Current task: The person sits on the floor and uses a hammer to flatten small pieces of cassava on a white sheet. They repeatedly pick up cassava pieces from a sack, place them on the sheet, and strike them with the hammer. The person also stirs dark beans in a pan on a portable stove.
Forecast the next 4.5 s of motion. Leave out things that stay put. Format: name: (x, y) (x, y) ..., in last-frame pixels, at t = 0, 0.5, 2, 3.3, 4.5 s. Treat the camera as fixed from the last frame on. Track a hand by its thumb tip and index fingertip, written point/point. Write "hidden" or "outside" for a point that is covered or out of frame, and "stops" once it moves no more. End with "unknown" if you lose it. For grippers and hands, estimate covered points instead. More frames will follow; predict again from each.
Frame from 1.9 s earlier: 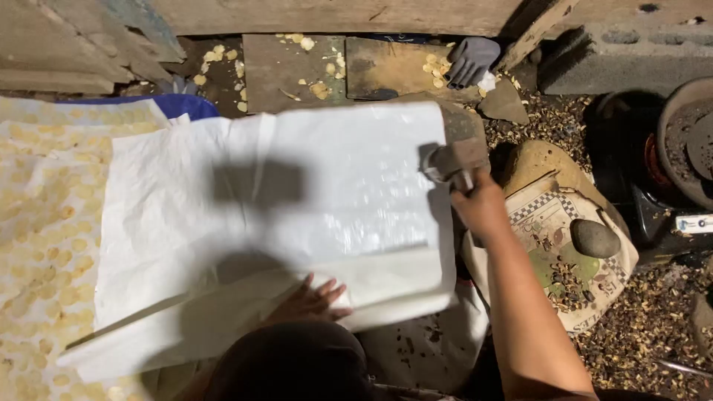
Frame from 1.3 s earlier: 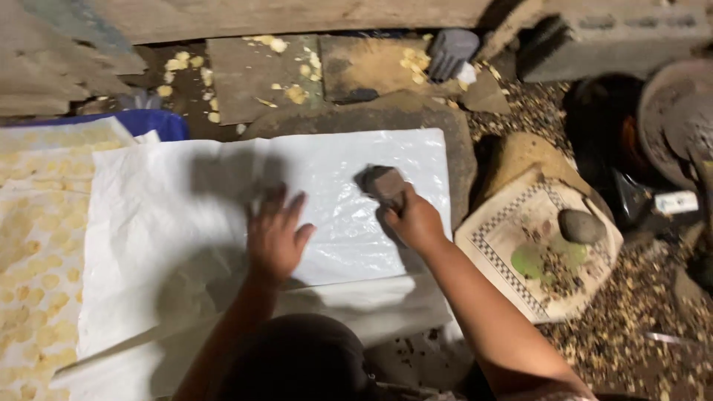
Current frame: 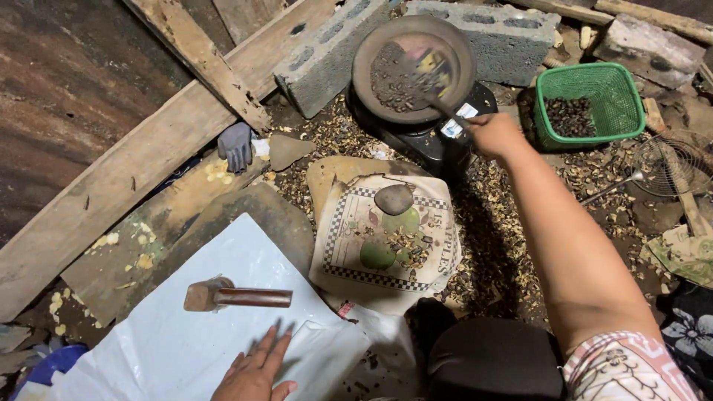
perforated skimmer ladle: (428, 78) (412, 47) (403, 48) (430, 64) (421, 67)
left hand: (297, 381)/(289, 334) (297, 395)/(288, 354) (294, 396)/(288, 351) (376, 239)/(358, 214) (376, 241)/(361, 218)
right hand: (467, 128)/(465, 128) (474, 124)/(475, 106) (464, 130)/(463, 111) (475, 205)/(481, 202) (479, 132)/(475, 122)

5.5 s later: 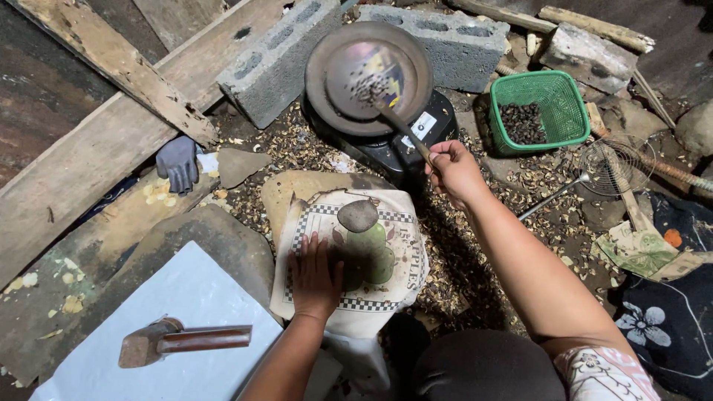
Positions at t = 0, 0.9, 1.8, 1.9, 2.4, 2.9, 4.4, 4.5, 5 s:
perforated skimmer ladle: (367, 82) (366, 90) (339, 92) (357, 83) (360, 89) stops
rounded gray stone: (358, 216) (358, 216) (358, 216) (358, 216) (354, 216) (339, 259) (339, 248) (333, 255) (328, 248)
left hand: (344, 262)/(325, 240) (343, 262)/(324, 240) (341, 261)/(335, 253) (342, 261)/(335, 257) (341, 261)/(335, 255) (325, 269)/(319, 254) (312, 268)/(311, 260) (312, 267)/(310, 261) (325, 264)/(310, 254)
right hand: (434, 153)/(436, 148) (435, 162)/(436, 156) (433, 157)/(433, 149) (422, 149)/(423, 139) (360, 234)/(347, 210) (342, 273)/(333, 249) (340, 260)/(337, 235) (336, 268)/(329, 245) (333, 261)/(327, 234)

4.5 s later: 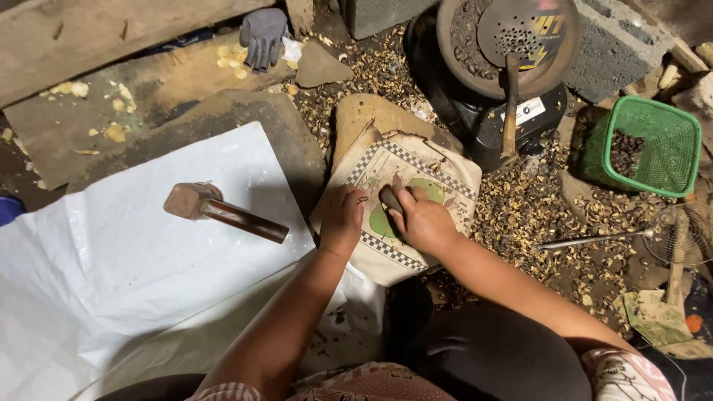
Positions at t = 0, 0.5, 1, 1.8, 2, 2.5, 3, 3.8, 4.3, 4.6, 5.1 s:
rounded gray stone: (392, 199) (391, 191) (398, 191) (403, 183) (386, 192) (391, 195) (434, 187) stops
handful of small pale kernels: hidden hidden (385, 209) (385, 209) (385, 209) (385, 209) (388, 209) (378, 214) (371, 218) hidden hidden
left hand: (365, 202)/(365, 195) (378, 204)/(369, 189) (376, 207)/(365, 186) (382, 199)/(380, 189) (373, 203)/(372, 182) (392, 221)/(375, 184) (388, 202)/(393, 198) (390, 217)/(390, 212) (375, 208)/(383, 198) (209, 189)/(219, 168) (149, 210)/(153, 202)
right hand: (393, 213)/(394, 188) (393, 204)/(397, 176) (396, 201)/(403, 179) (404, 197)/(408, 168) (391, 203)/(385, 180) (392, 208)/(393, 182) (400, 220)/(404, 218) (401, 221)/(402, 214) (419, 194)/(412, 185) (375, 186)/(359, 171) (202, 229)/(226, 211)

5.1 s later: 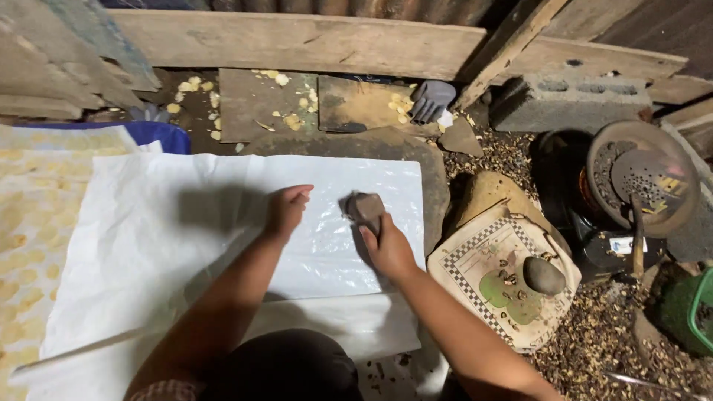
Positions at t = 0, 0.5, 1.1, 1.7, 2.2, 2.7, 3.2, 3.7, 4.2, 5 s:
metal hammer with brown handle: (369, 217) (430, 183) (389, 183) (379, 194) (374, 183) (380, 179) (354, 203) (350, 200) (352, 200) (351, 182)
left hand: (308, 194)/(311, 189) (354, 197)/(354, 194) (329, 200)/(329, 191) (327, 200)/(328, 193) (320, 206)/(322, 201) (337, 205)/(334, 201) (315, 207)/(304, 204) (309, 223)/(305, 212) (307, 232)/(307, 226) (318, 180)/(320, 170)
right hand: (362, 230)/(377, 223) (416, 193)/(409, 213) (378, 195)/(400, 198) (370, 203)/(389, 203) (366, 192)/(386, 193) (368, 195)/(388, 198) (344, 217)/(366, 212) (341, 211)/(363, 205) (344, 212)/(364, 211) (346, 196)/(366, 188)

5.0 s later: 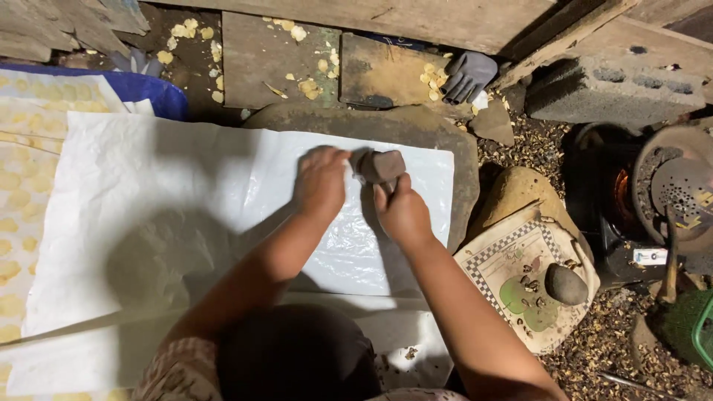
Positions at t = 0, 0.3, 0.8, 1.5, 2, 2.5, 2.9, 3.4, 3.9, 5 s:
metal hammer with brown handle: (383, 174) (389, 163) (389, 152) (387, 145) (366, 126) (360, 209) (369, 234) stops
perforated skimmer ladle: (681, 192) (681, 192) (681, 192) (681, 192) (681, 192) (681, 192) (681, 192) (670, 194) (709, 203) (648, 196)
left hand: (345, 168)/(348, 155) (340, 199)/(339, 178) (315, 204)/(317, 196) (330, 161)/(327, 145) (318, 185)/(313, 163) (314, 189)/(313, 167) (294, 187)/(294, 164) unknown
right hand: (378, 191)/(400, 182) (380, 176)/(401, 175) (384, 165)/(402, 163) (364, 162)/(379, 164) (358, 147)/(382, 140) (357, 229)/(378, 220) (443, 266)/(454, 248) (663, 274)/(661, 278) outside (685, 285)/(679, 271)

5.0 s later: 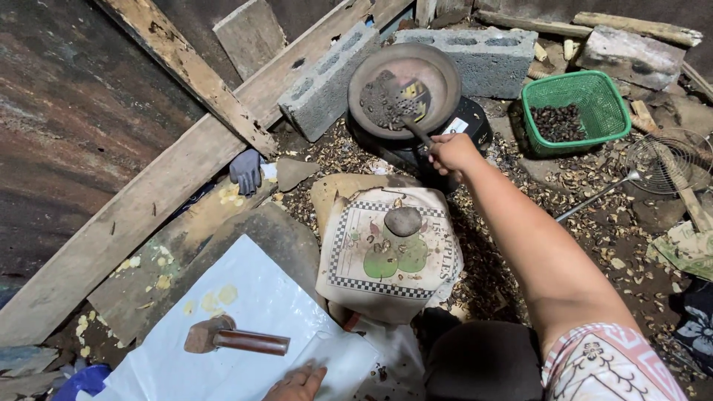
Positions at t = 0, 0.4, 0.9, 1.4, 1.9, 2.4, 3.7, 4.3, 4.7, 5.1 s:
perforated skimmer ladle: (407, 105) (386, 71) (421, 77) (409, 75) (415, 91) (405, 66) (409, 94) (395, 99) (393, 97) (400, 91)
right hand: (435, 148)/(431, 141) (438, 148)/(436, 123) (453, 146)/(449, 127) (447, 136)/(449, 129) (446, 141)/(454, 137) (443, 139)/(451, 127) (445, 148)/(449, 143) (442, 152)/(445, 150) (438, 152)/(441, 150) (447, 149)/(450, 149)

